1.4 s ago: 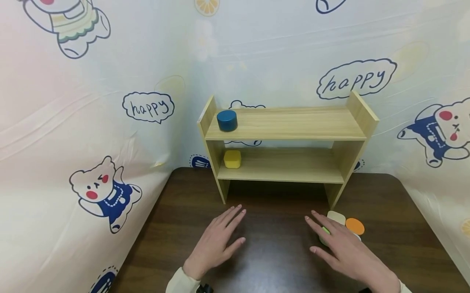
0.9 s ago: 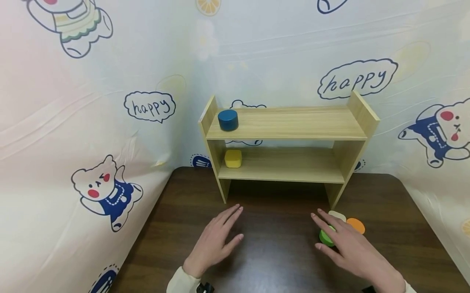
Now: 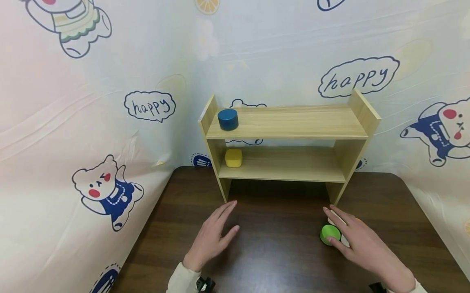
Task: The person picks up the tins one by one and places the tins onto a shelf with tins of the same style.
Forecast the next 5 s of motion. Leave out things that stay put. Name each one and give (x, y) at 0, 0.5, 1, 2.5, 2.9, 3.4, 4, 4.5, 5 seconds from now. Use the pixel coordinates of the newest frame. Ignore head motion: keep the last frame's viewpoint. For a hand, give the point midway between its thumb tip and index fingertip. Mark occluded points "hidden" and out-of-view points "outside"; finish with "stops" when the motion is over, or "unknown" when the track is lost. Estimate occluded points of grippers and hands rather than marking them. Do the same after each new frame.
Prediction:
left hand: (231, 215) (227, 210) (222, 207) (209, 186) (210, 183) (209, 181) (212, 173) (212, 169) (212, 168)
right hand: (318, 225) (323, 222) (328, 221) (340, 223) (341, 223) (341, 222) (342, 221) (348, 224) (356, 227)

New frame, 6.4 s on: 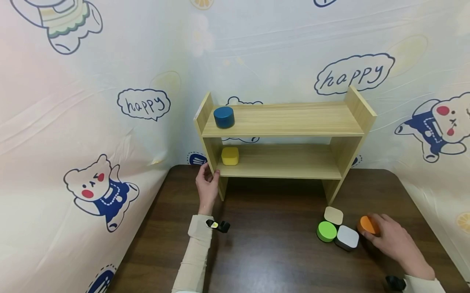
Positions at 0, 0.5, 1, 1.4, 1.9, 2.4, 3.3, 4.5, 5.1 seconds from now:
orange round tin: (368, 226) (368, 224) (368, 220) (366, 218) (361, 212) (356, 209) (339, 200) (329, 193) (323, 187)
right hand: (359, 225) (358, 222) (358, 220) (356, 218) (351, 213) (345, 211) (328, 201) (316, 194) (310, 189)

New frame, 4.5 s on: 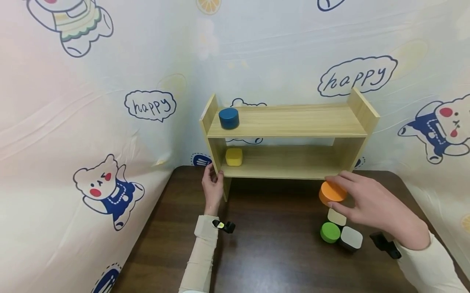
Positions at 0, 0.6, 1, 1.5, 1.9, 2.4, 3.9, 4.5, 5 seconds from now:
orange round tin: (333, 193) (327, 187) (323, 179) (315, 167) (311, 161) (304, 153) (285, 131) (280, 124) (279, 121)
right hand: (320, 194) (314, 188) (311, 180) (302, 168) (298, 160) (292, 156) (274, 131) (268, 123) (269, 117)

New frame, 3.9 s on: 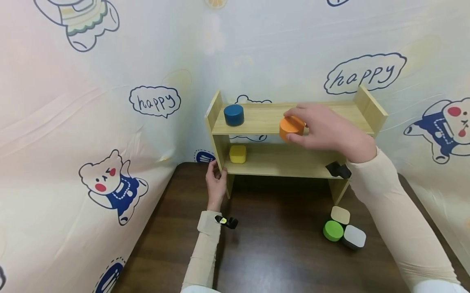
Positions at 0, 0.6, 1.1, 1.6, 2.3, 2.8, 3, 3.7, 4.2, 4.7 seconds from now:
orange round tin: (292, 129) (286, 121) (285, 118) (282, 116) stops
right hand: (279, 128) (274, 120) (274, 114) (272, 113) (271, 112) (277, 111) (280, 113) (292, 132) (295, 152) (302, 166)

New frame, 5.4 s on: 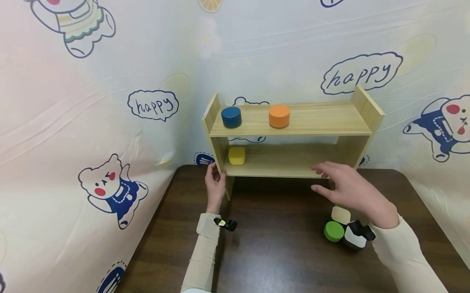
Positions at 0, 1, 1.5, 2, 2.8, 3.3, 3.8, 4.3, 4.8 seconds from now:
right hand: (306, 179) (314, 199) (316, 208) (317, 217) (322, 228) (324, 230) (324, 231) (322, 230) (319, 232)

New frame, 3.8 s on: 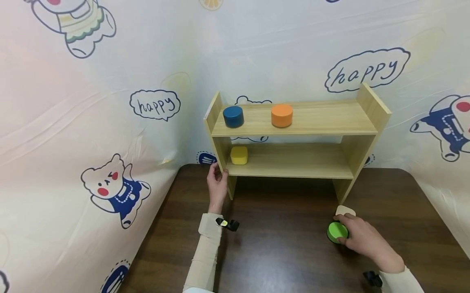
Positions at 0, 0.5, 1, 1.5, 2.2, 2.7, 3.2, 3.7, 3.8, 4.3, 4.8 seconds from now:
green round tin: (338, 232) (335, 232) (332, 232) (330, 232) (328, 232) (327, 229) (327, 227) (327, 225) (327, 225) (326, 222) (325, 219)
right hand: (328, 232) (326, 231) (322, 233) (321, 234) (318, 233) (317, 230) (316, 227) (316, 226) (315, 225) (315, 222) (314, 220)

